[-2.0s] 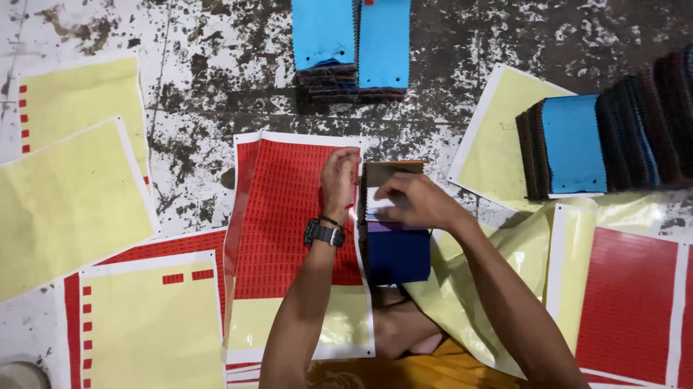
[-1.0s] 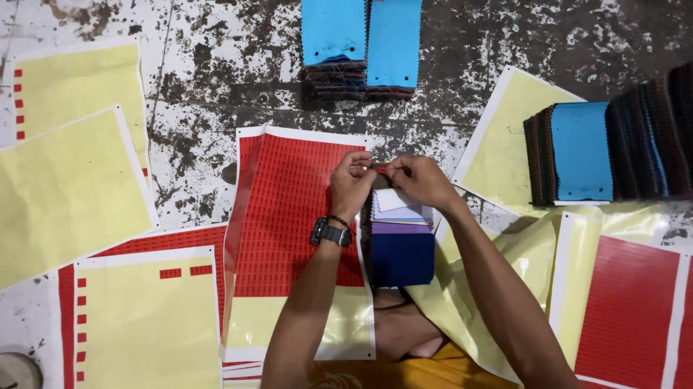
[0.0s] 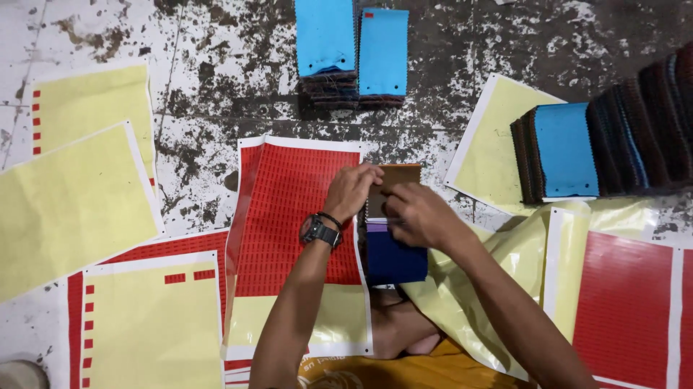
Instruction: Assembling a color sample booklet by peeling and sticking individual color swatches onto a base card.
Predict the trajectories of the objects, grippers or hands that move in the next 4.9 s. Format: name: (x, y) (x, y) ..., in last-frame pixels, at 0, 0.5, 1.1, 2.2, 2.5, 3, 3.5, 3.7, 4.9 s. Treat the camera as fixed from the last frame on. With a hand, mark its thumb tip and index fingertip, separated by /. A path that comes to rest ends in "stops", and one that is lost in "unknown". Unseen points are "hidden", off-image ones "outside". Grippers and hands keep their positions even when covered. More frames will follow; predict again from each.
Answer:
long red sticker sheet with yellow backing: (625, 306) (625, 306) (625, 306) (625, 306) (638, 314) (615, 308) (605, 298) (605, 298) (614, 303)
small red label sticker: hidden hidden hidden hidden hidden hidden hidden (539, 322) (551, 291)
left hand: (371, 173)/(384, 176) (366, 172)/(383, 181) (362, 165)/(383, 164) (392, 187)/(389, 177) (502, 252)/(512, 237) (522, 299)/(514, 249) (534, 321)/(547, 306) (528, 320)/(539, 306) (543, 320)/(545, 288)
right hand: (392, 230)/(393, 213) (395, 234)/(370, 196) (398, 203)/(388, 187) (447, 291)/(452, 266) (564, 316)/(583, 297) (589, 337)/(599, 324) (532, 323)/(548, 324) (533, 321)/(545, 323) (545, 313)/(556, 319)

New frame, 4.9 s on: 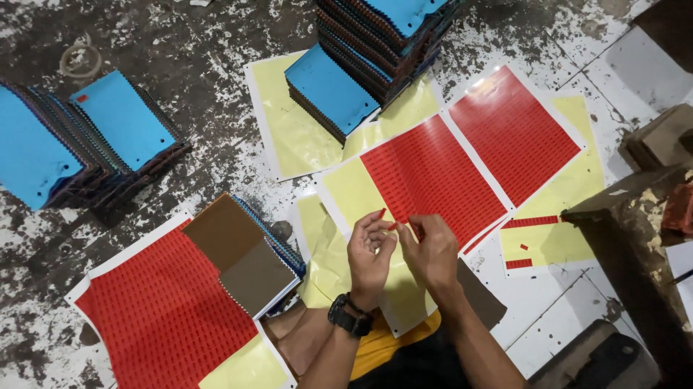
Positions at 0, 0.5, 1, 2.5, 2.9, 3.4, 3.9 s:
long red sticker sheet with yellow backing: (435, 180) (435, 180) (435, 179) (440, 177) (438, 179) (444, 179) (449, 182)
small red label sticker: (384, 211) (379, 207) (374, 200) (348, 197) (346, 196) (350, 198) (321, 197)
small red label sticker: (393, 226) (385, 217) (368, 199) (344, 198) (339, 198) (344, 199) (307, 201)
small red label sticker: hidden (398, 232) (379, 214) (372, 209) (372, 206) (374, 210) (340, 199)
small red label sticker: hidden hidden hidden (386, 220) (386, 218) (387, 220) (358, 212)
small red label sticker: hidden hidden hidden (371, 256) (364, 252) (368, 255) (333, 249)
small red label sticker: hidden hidden hidden hidden hidden (374, 267) (342, 263)
left hand: (395, 237)/(381, 212) (394, 238)/(376, 209) (388, 233)/(371, 201) (351, 222)/(342, 198) (339, 219)/(337, 197) (345, 222)/(343, 199) (297, 220)/(312, 197)
right hand: (400, 226)/(411, 223) (416, 229)/(413, 214) (399, 222)/(403, 221) (400, 214)/(406, 211) (367, 268)/(380, 249) (398, 208)/(407, 202) (347, 279)/(360, 247)

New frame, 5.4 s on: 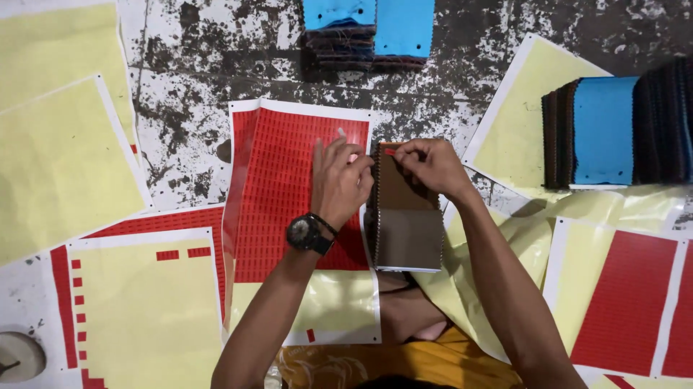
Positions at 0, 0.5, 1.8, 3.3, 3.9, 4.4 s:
small red label sticker: hidden hidden (369, 156) (396, 151) hidden hidden
small red label sticker: hidden hidden hidden hidden (385, 169) (392, 153)
left hand: (366, 170)/(369, 165) (375, 167)/(383, 155) (359, 166)/(370, 139) (373, 158)/(384, 154) (368, 165)/(375, 143) (362, 162)/(378, 150)
right hand: (401, 159)/(397, 157) (396, 162)/(394, 163) (405, 177)/(409, 171) (400, 158)/(399, 144) (401, 175)/(399, 169) (400, 161)/(396, 163)

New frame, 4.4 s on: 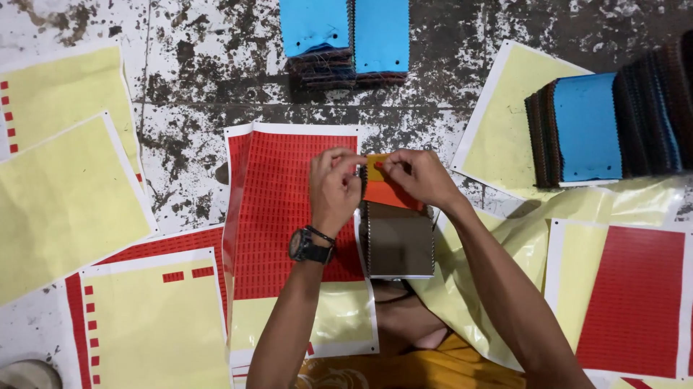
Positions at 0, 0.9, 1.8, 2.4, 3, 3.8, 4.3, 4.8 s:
small red label sticker: hidden hidden hidden hidden hidden (379, 181) (378, 164) (377, 164)
left hand: (350, 176)/(364, 163) (344, 175)/(353, 148) (356, 178)/(364, 156) (359, 174)/(374, 167) (343, 173)/(352, 155) (361, 154)/(363, 139) (356, 176)/(365, 171) (362, 172)/(373, 169)
right hand: (387, 172)/(383, 174) (392, 162)/(397, 165) (391, 184)/(387, 181) (385, 172)/(381, 172) (392, 165)/(394, 168) (390, 181)/(384, 180) (386, 170)/(383, 170) (408, 171)/(392, 152)

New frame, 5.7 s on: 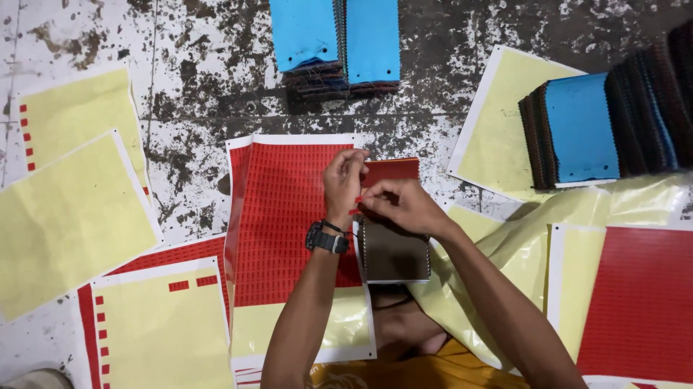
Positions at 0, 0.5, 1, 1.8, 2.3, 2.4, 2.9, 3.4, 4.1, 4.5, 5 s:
small red label sticker: (360, 200) (371, 171) (372, 170) hidden hidden hidden hidden hidden hidden hidden hidden
small red label sticker: (354, 212) hidden hidden (343, 211) (359, 204) (362, 200) (369, 170) (372, 170) hidden hidden hidden
left hand: (359, 156)/(367, 151) (352, 175)/(351, 154) (367, 174)/(358, 155) (343, 157)/(349, 151) (347, 151)/(366, 149) (347, 151)/(354, 143) (366, 175)/(364, 156) (364, 171)/(356, 153) (358, 172)/(372, 166) (354, 171)/(366, 161) (358, 178)/(370, 170)
right hand: (365, 205)/(361, 201) (385, 173)/(376, 173) (392, 174)/(386, 158) (381, 215)/(381, 204) (367, 204)/(364, 204) (372, 203)/(368, 203) (380, 174)/(377, 176) (392, 169)/(390, 166) (383, 226)/(376, 189) (393, 201)/(388, 173) (400, 266)/(394, 258)

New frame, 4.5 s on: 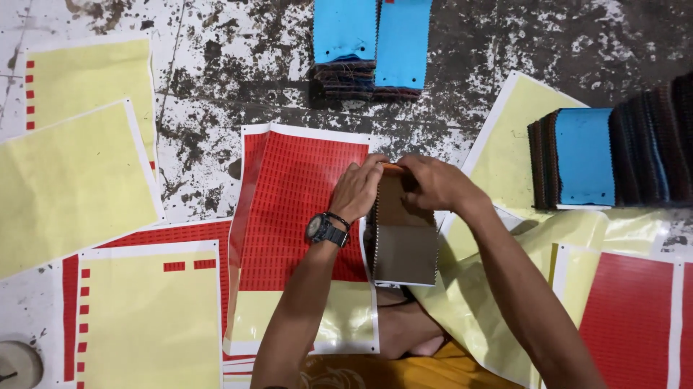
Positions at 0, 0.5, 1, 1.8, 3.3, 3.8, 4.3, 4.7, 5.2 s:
multicolored fabric swatch booklet: (406, 224) (400, 226) (409, 225) (434, 236) stops
long red sticker sheet with yellow backing: (630, 322) (630, 322) (630, 322) (658, 340) (637, 331) (661, 336) (668, 341) stops
small red label sticker: hidden hidden hidden hidden (559, 307) (580, 292) (567, 278) (573, 267) (578, 258)
small red label sticker: hidden hidden hidden hidden hidden hidden (568, 303) (566, 299) (590, 277)
left hand: (377, 168)/(387, 160) (380, 175)/(390, 169) (393, 186)/(397, 179) (475, 236)/(482, 227) (565, 315)/(559, 310) (578, 321)/(573, 292) (557, 313)/(561, 278) (568, 305)/(568, 268) (584, 321)/(589, 275)
right hand: (407, 203)/(404, 175) (407, 267)/(402, 257) (400, 282)/(400, 256) (579, 360)/(615, 344) (555, 309)/(572, 310) (549, 326)/(559, 315) (557, 303)/(569, 309) (567, 300)/(583, 301) (562, 321)/(569, 313)

